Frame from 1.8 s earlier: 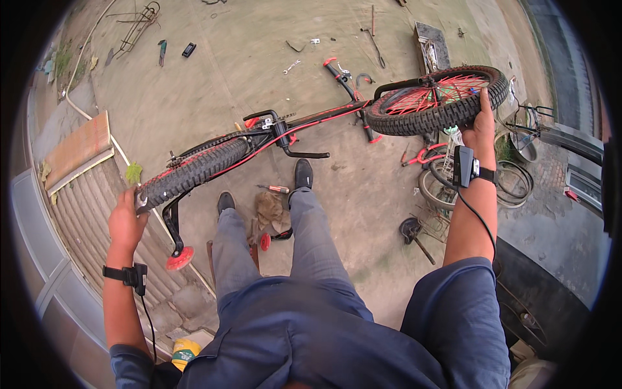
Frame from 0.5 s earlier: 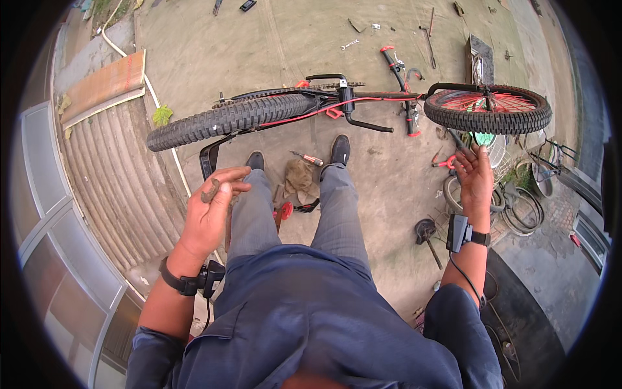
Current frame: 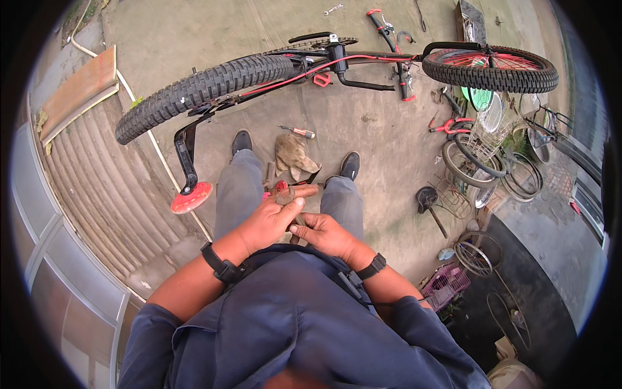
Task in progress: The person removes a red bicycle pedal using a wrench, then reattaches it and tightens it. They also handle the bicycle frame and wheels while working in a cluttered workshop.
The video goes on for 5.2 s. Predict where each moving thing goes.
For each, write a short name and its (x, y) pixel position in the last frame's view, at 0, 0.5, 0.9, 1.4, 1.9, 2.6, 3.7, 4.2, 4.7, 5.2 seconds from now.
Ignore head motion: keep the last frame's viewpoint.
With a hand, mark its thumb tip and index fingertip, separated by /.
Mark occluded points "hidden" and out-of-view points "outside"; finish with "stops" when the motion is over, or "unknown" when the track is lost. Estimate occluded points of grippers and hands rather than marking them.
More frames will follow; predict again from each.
large dull open-end wrench: (292, 214) (350, 190) (344, 185) (342, 184) (341, 180) (346, 182) (280, 168) (283, 152) (280, 160) (282, 188)
wooden folding stool with pink seat: (269, 190) (280, 209) (266, 214) (269, 222) (286, 239) (296, 231) (283, 240) stops
red training wheel with black bracket: (292, 185) (292, 185) (292, 185) (292, 185) (292, 185) (292, 185) (298, 185) (295, 188) (339, 157) (373, 130)
dirty beige rag: (294, 156) (294, 156) (294, 156) (294, 156) (294, 156) (294, 156) (294, 156) (284, 162) (320, 148) (349, 131)
left hand: (300, 199)/(311, 191) (289, 190)/(283, 179) (272, 205)/(263, 200) (277, 217)/(266, 216) (289, 224)/(280, 225) (286, 212)/(278, 215) (280, 161)/(283, 166) (281, 145)/(285, 150) (280, 153)/(283, 158) (286, 183)/(287, 184)
right hand: (292, 229)/(288, 231) (346, 196)/(340, 201) (341, 193)/(332, 197) (340, 192)/(331, 195) (338, 188)/(329, 192) (345, 188)/(335, 191) (304, 183)/(306, 186) (310, 171)/(314, 171) (366, 147)/(370, 143) (380, 158)/(387, 153)

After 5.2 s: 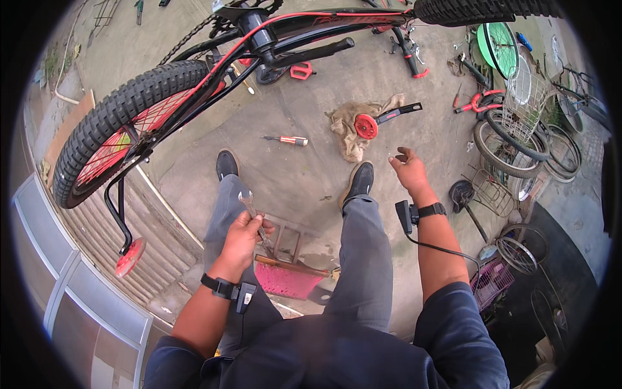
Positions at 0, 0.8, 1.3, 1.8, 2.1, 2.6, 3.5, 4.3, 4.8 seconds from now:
large dull open-end wrench: (256, 222) (133, 326) (83, 313) (51, 293) (32, 244) (30, 146) (111, 89) outside (292, 1)
left hand: (258, 216)/(262, 216) (142, 338)/(148, 329) (78, 316)/(81, 307) (46, 297)/(48, 287) unknown
right hand: (391, 160)/(400, 151) (119, 324)/(126, 313) (85, 317)/(84, 307) (49, 292)/(60, 294) (31, 250)/(36, 247) (27, 154)/(33, 147) (105, 81)/(105, 87) outside outside/(287, 6)

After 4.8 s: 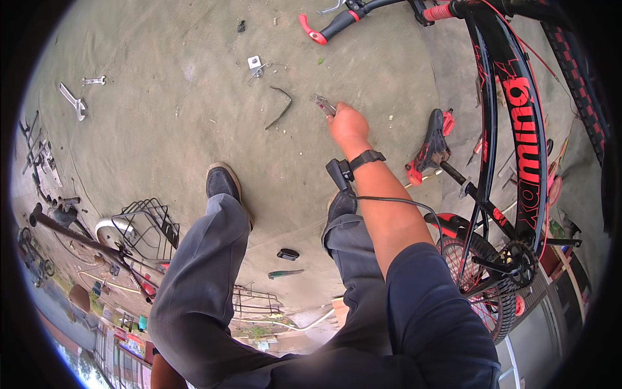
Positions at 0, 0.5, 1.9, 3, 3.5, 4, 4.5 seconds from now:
large dull open-end wrench: (328, 110) (306, 244) (389, 376) (455, 338) (506, 301) (555, 257) (580, 241)
small shiny open-end wrench: (321, 102) (298, 238) (458, 372) (490, 337) (512, 323) (518, 327) (523, 322)
wooden folding stool with pink seat: (552, 180) (552, 180) (552, 180) (552, 180) (552, 180) (552, 180) (552, 209)
left hand: (179, 307)/(185, 305) (162, 315)/(167, 313) (453, 382)/(453, 378) (481, 345)/(484, 345) (502, 331)/(505, 329) (511, 326)/(515, 324) (517, 317)/(521, 313)
right hand: (328, 121)/(336, 116) (311, 258)/(311, 247) (398, 371)/(388, 368) (456, 337)/(455, 335) (510, 299)/(506, 298) (556, 254)/(553, 252) (579, 237)/(577, 232)

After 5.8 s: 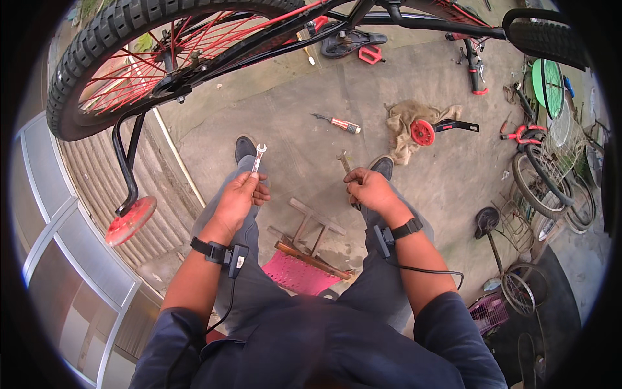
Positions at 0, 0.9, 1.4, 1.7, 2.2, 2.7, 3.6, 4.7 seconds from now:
large dull open-end wrench: (350, 177) (331, 95) stops
small shiny open-end wrench: (258, 162) (245, 138) (286, 191) (265, 206) (254, 198) (180, 128) (244, 154) (314, 149)
left hand: (255, 174)/(266, 179) (260, 131)/(274, 131) (303, 167)/(313, 160) (270, 170)/(278, 160) (269, 169)/(271, 164) (186, 120)/(188, 112) (259, 133)/(264, 130) (282, 182)/(287, 164)
right hand: (350, 187)/(347, 184) (341, 101)/(348, 87) (328, 144)/(324, 131) (322, 168)/(322, 158) (305, 152)/(308, 145) (301, 148)/(305, 127) (301, 145)/(304, 126) (327, 148)/(326, 145)

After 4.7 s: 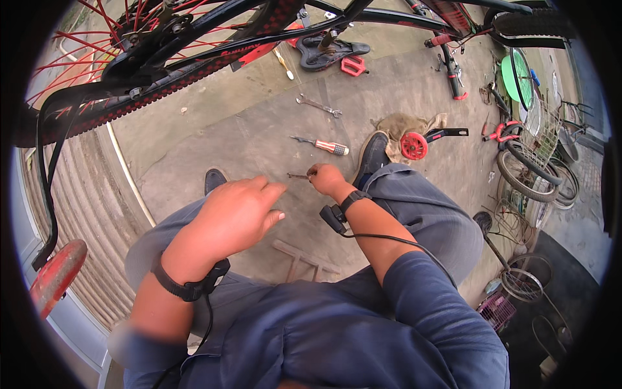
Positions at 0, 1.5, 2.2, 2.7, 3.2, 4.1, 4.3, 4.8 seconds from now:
large dull open-end wrench: (319, 106) (317, 110) (256, 269) (258, 333) (270, 325) (259, 321) (251, 301) (128, 118)
left hand: (276, 217)/(280, 191) (263, 205)/(262, 182) (280, 176)/(294, 159) (287, 187)/(307, 166) unknown
right hand: (311, 177)/(309, 174) (327, 137)/(327, 132) (341, 202)/(324, 176) (323, 235)/(316, 226) (325, 231)/(320, 227) (319, 239)/(312, 227) (305, 242)/(294, 219) (309, 220)/(303, 190)

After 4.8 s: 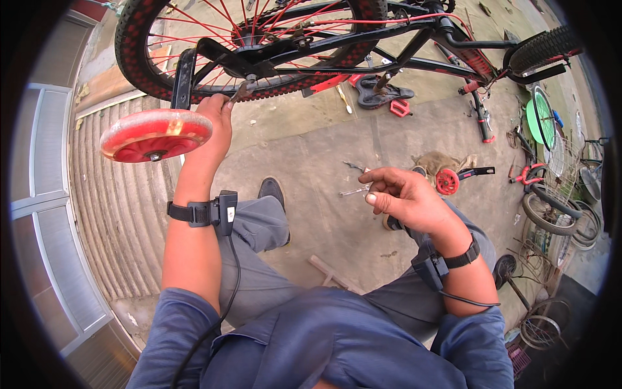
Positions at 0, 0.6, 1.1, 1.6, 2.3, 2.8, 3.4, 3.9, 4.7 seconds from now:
large dull open-end wrench: (236, 94) (235, 91) (240, 91) (245, 114) (216, 85) (219, 85) (297, 138) (326, 152) (356, 143)
left hand: (230, 103)/(227, 102) (229, 99)/(228, 95) (238, 96)/(235, 92) (242, 105)/(245, 104) (189, 86)/(199, 84) (190, 83)/(199, 80) (284, 117)/(290, 125) (316, 134)/(327, 141) (315, 132)/(331, 146)
right hand: (367, 199)/(363, 181) (369, 191)/(365, 175) (370, 190)/(365, 173) (370, 191)/(365, 172) (366, 193)/(362, 175) (364, 192)/(359, 176) (355, 190)/(356, 166) (353, 179)/(347, 188) (384, 143)/(381, 140)

